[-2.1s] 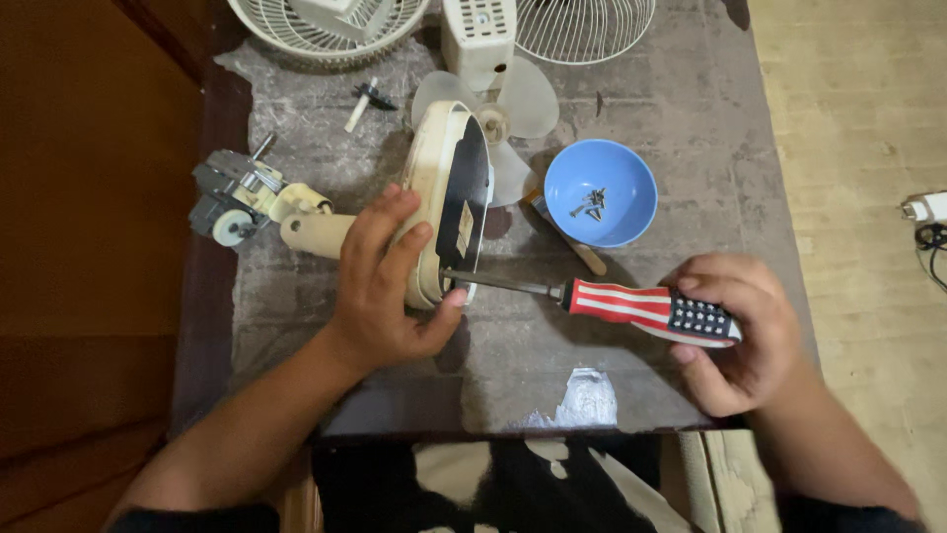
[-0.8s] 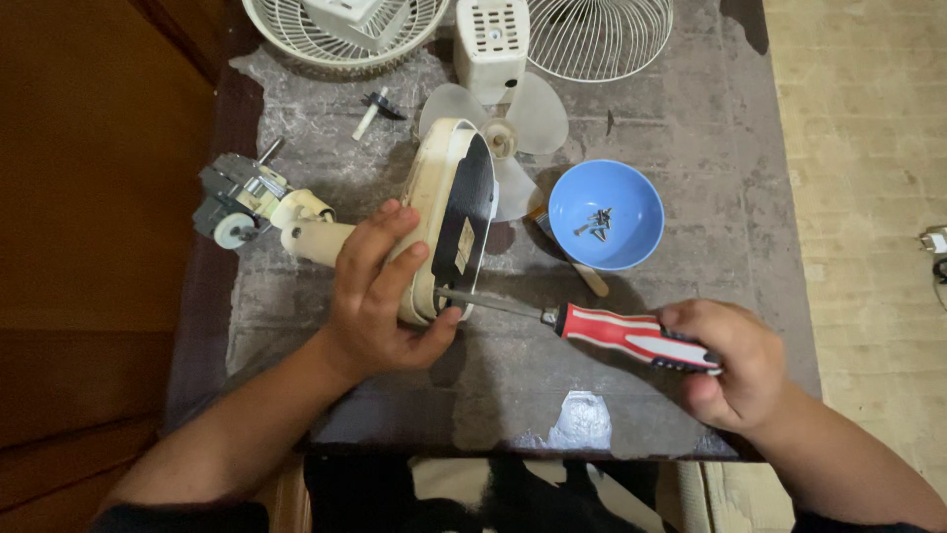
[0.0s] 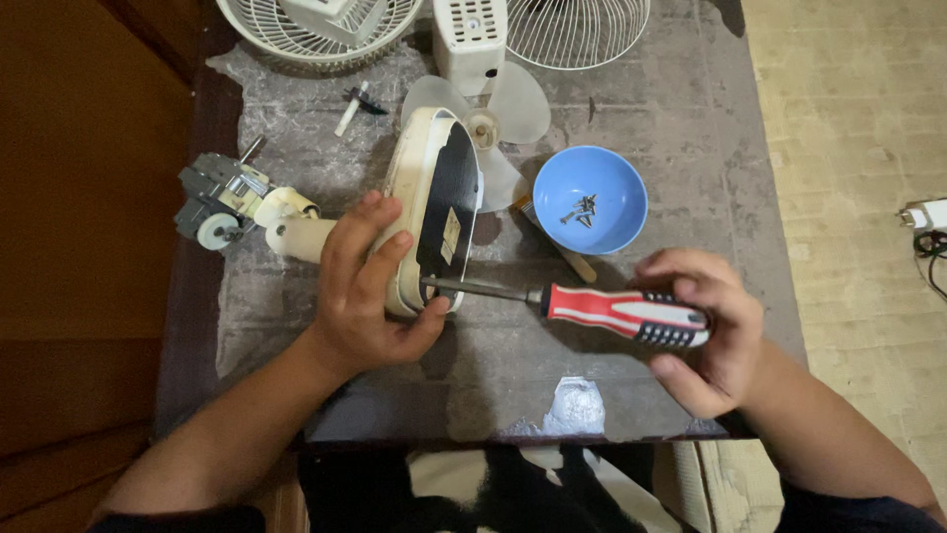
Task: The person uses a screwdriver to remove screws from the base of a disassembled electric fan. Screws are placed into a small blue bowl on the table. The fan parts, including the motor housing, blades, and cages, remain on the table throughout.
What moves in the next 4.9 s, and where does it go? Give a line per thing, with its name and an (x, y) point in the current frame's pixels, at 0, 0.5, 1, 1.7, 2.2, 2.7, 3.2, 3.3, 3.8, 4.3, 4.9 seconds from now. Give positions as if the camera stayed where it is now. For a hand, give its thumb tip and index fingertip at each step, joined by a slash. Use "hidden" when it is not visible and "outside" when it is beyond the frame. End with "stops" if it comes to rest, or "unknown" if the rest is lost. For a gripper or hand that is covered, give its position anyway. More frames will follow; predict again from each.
stars-and-stripes screwdriver: (587, 305) (584, 315) (578, 321) (583, 312) (582, 306) (579, 322) (585, 310) (586, 306) (588, 300) (589, 298) (589, 291)
right hand: (671, 354)/(699, 297) (640, 350)/(667, 335) (639, 374)/(661, 337) (662, 358)/(682, 314) (645, 355)/(674, 299) (633, 359)/(673, 344) (644, 338)/(671, 309) (649, 336)/(678, 317) (644, 336)/(680, 290) (642, 336)/(682, 296) (649, 318)/(693, 290)

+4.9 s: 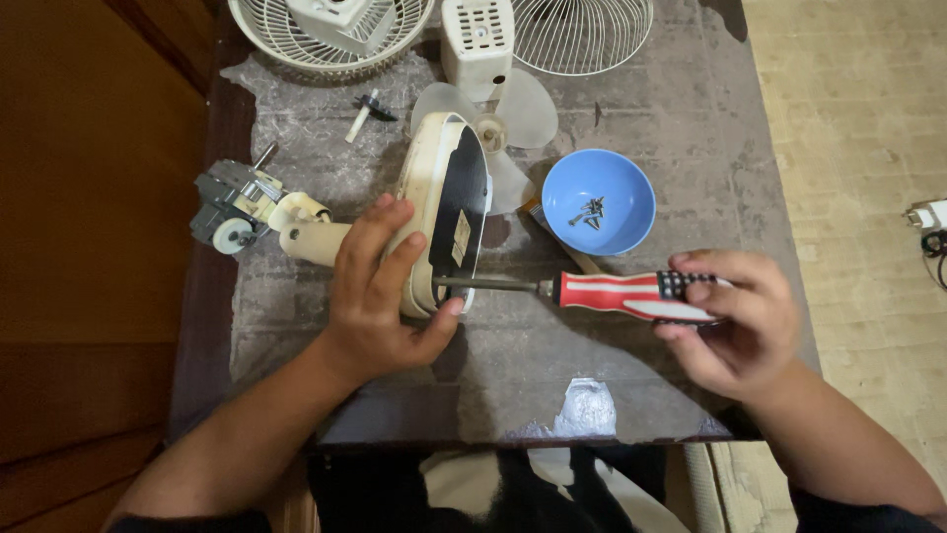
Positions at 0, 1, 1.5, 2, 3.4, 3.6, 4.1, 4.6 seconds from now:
right hand: (657, 317)/(700, 289) (662, 319)/(695, 289) (657, 333)/(695, 303) (662, 336)/(684, 276) (654, 331)/(678, 276) (655, 343)/(662, 312) (653, 346)/(673, 305) (639, 358)/(656, 301)

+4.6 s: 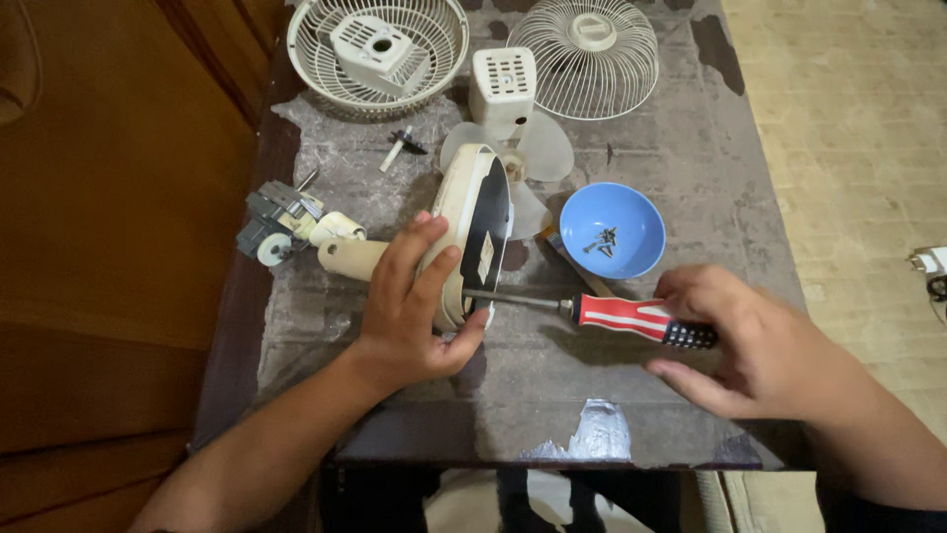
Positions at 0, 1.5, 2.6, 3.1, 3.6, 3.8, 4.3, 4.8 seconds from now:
right hand: (658, 369)/(673, 313) (657, 343)/(657, 295) (648, 356)/(662, 286) (660, 346)/(669, 291) (680, 356)/(685, 312) (671, 356)/(682, 301) (684, 345)/(691, 305) (671, 343)/(686, 303)

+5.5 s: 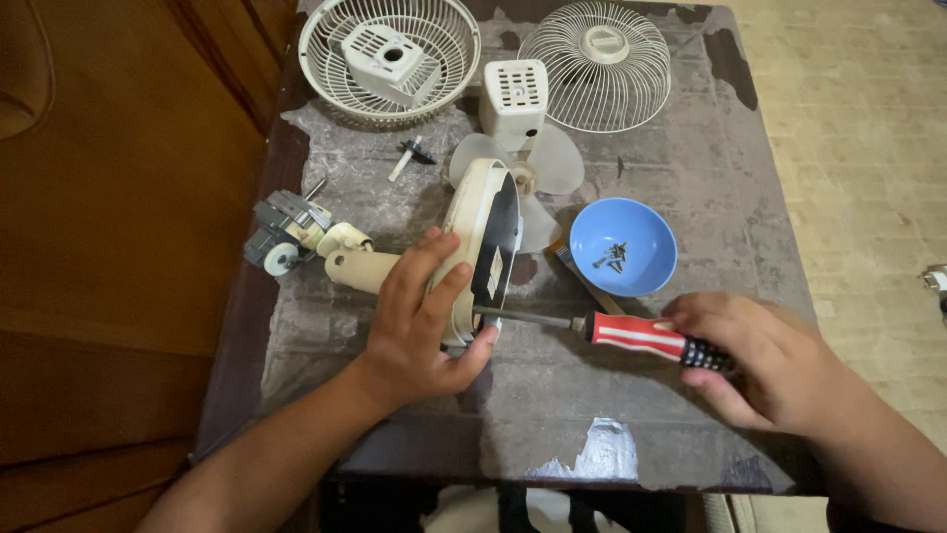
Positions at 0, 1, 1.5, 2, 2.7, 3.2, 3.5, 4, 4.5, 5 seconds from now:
stars-and-stripes screwdriver: (623, 333) (630, 338) (629, 343) (627, 348) (634, 359) (630, 343) (631, 335) (628, 340) (623, 348) (633, 349)
right hand: (682, 373)/(685, 323) (688, 370)/(705, 333) (680, 382)/(693, 327) (680, 387)/(690, 338) (704, 404)/(710, 361) (687, 367)/(715, 341) (691, 359)/(710, 331) (684, 373)/(697, 341) (684, 389)/(715, 353) (690, 382)/(724, 357)

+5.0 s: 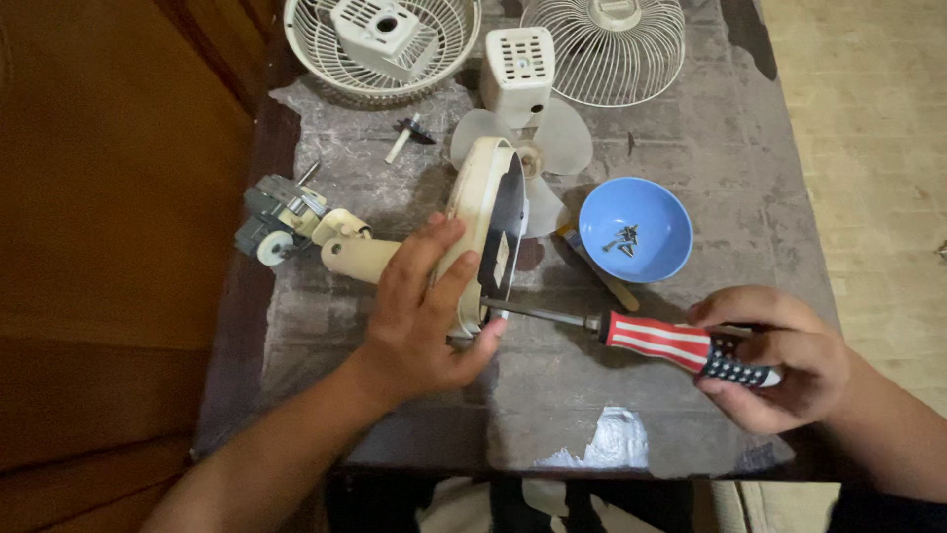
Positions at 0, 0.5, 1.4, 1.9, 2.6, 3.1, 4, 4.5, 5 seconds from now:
right hand: (706, 372)/(744, 347) (693, 369)/(729, 339) (693, 374)/(717, 341) (691, 372)/(698, 341) (695, 392)/(720, 369) (703, 390)/(728, 359) (700, 384)/(726, 356) (697, 375)/(722, 345) (700, 383)/(704, 350)

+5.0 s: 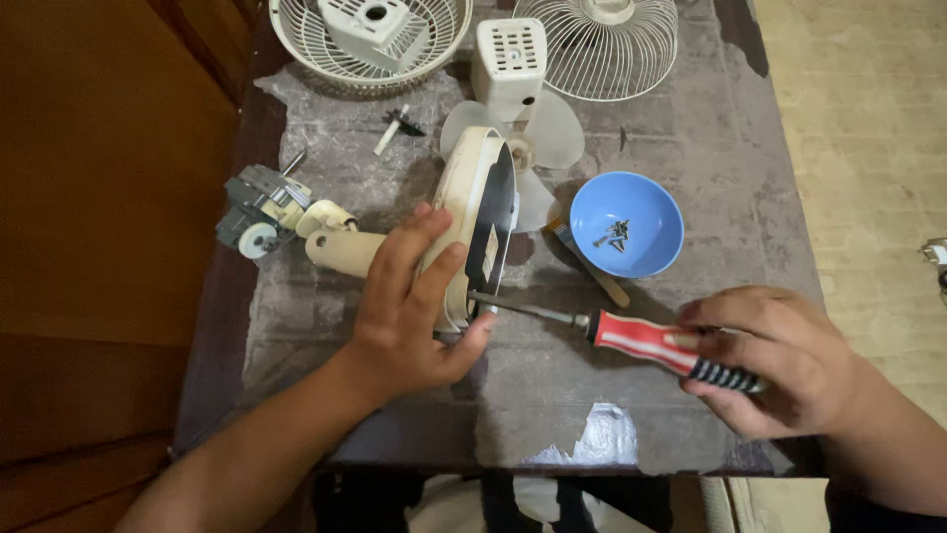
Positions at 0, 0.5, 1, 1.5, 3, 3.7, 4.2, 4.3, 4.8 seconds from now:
right hand: (695, 378)/(701, 345) (683, 371)/(716, 333) (695, 375)/(728, 326) (699, 377)/(735, 337) (695, 363)/(721, 342) (691, 361)/(722, 339) (685, 369)/(709, 309) (689, 356)/(715, 309) (695, 372)/(708, 311)

